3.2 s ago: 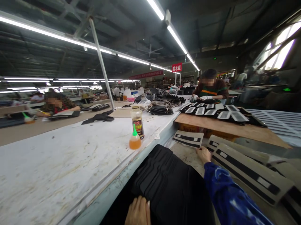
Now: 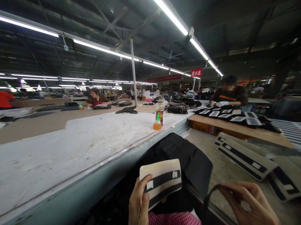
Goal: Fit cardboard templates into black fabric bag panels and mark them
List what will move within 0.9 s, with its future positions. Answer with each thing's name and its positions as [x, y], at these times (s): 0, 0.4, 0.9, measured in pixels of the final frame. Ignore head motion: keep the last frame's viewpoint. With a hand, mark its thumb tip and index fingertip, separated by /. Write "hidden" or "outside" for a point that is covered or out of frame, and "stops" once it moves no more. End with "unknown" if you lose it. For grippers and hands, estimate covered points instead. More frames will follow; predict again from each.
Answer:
black fabric bag panel: hidden [195, 192] [186, 194]
left hand: [144, 192]/[150, 176] [146, 200]/[152, 176] [159, 196]/[154, 178]

